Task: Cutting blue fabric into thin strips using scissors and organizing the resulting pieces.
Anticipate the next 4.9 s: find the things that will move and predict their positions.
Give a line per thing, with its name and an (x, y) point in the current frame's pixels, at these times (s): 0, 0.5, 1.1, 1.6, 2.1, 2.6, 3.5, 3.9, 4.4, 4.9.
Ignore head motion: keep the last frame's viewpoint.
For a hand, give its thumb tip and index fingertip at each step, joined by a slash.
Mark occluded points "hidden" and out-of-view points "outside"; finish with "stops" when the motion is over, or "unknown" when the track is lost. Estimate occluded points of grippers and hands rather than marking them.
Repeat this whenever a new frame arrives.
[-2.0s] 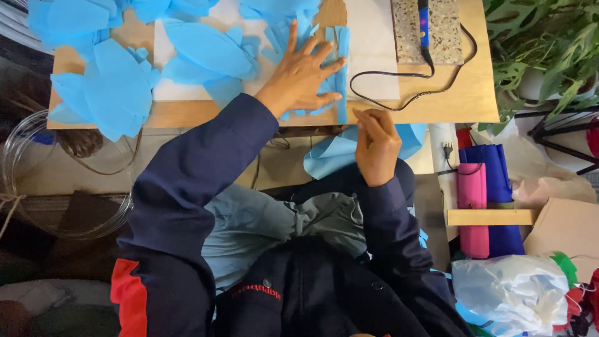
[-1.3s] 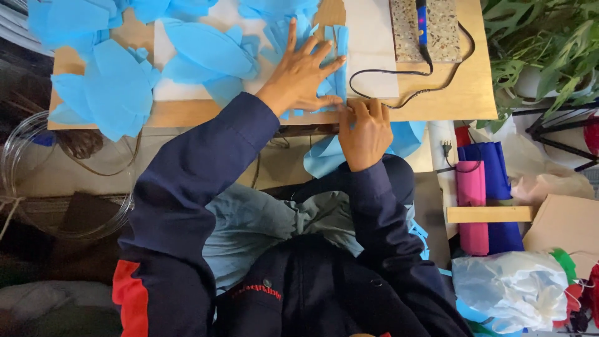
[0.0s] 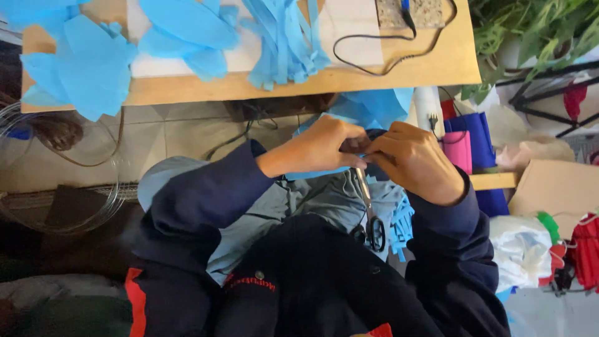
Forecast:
long blue fabric strip: (361, 155) (349, 159) (329, 165) (344, 192) (355, 209) (361, 219) (345, 173) (325, 163) (340, 84) (333, 10)
black-handled metal scissors: (368, 208) (368, 208) (366, 204) (379, 220) (385, 225) (389, 233) (378, 227) (363, 215) stops
left hand: (366, 168)/(366, 150) (348, 160)/(349, 159) (344, 149)/(341, 153) (368, 180)/(366, 181) (378, 202)/(382, 201) (386, 211)/(389, 211) (350, 158)/(350, 157) (333, 142)/(336, 132) (310, 108)/(309, 127) outside
right hand: (374, 152)/(375, 155) (388, 181)/(391, 169) (361, 236)/(372, 214) (367, 252)/(378, 215) (370, 254)/(382, 221) (373, 260)/(385, 232) (363, 205)/(365, 182) (326, 154)/(325, 154) (360, 62)/(352, 61) (355, 34)/(354, 28)

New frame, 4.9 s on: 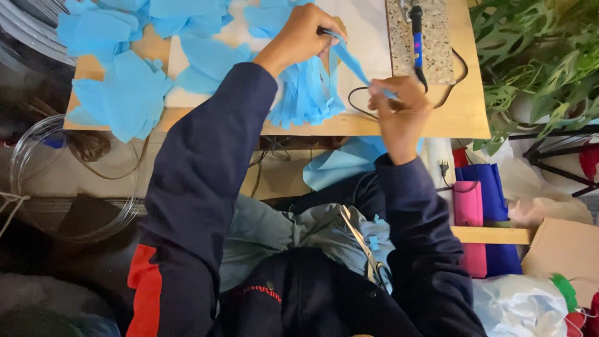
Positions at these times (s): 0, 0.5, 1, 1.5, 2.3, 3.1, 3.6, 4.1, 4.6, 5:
long blue fabric strip: (354, 65) (341, 71) (339, 79) (342, 94) hidden hidden hidden hidden hidden hidden
black-handled metal scissors: (366, 249) (366, 249) (366, 249) (366, 249) (361, 256) (355, 263) (352, 265) stops
small blue fabric offcuts: (376, 230) (376, 230) (376, 230) (376, 230) (376, 230) (392, 231) (386, 256) (383, 257) (341, 186) (378, 243)
left hand: (336, 37)/(342, 42) (330, 43)/(342, 48) (324, 49)/(337, 54) (321, 91)/(343, 77) (371, 216)/(378, 210) (382, 241)/(380, 245) (376, 262)/(374, 263) (375, 264)/(368, 263) (337, 193)/(337, 191) (376, 254)/(373, 255)
right hand: (372, 87)/(372, 82) (342, 97)/(342, 92) (345, 107)/(346, 96) (378, 178)/(380, 166) (364, 268)/(364, 258) (363, 270)/(356, 258) (360, 274)/(360, 270) (364, 280)/(359, 271) (364, 273)/(356, 260) (359, 275)/(355, 268)

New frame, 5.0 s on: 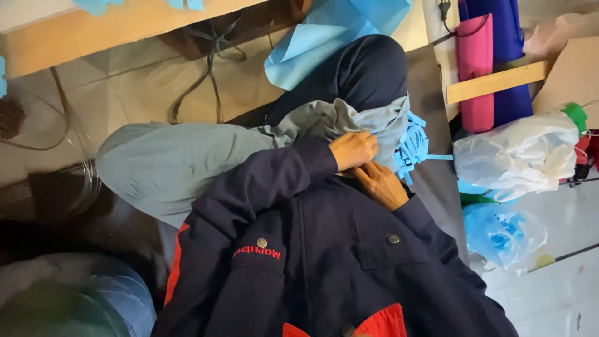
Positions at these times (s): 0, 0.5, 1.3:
small blue fabric offcuts: (373, 139) (359, 126) hidden
left hand: (373, 148)/(370, 151) (358, 133)/(359, 135) (353, 129)/(353, 133)
right hand: (359, 176)/(352, 169) (357, 170)/(350, 166) (373, 100)/(341, 96)

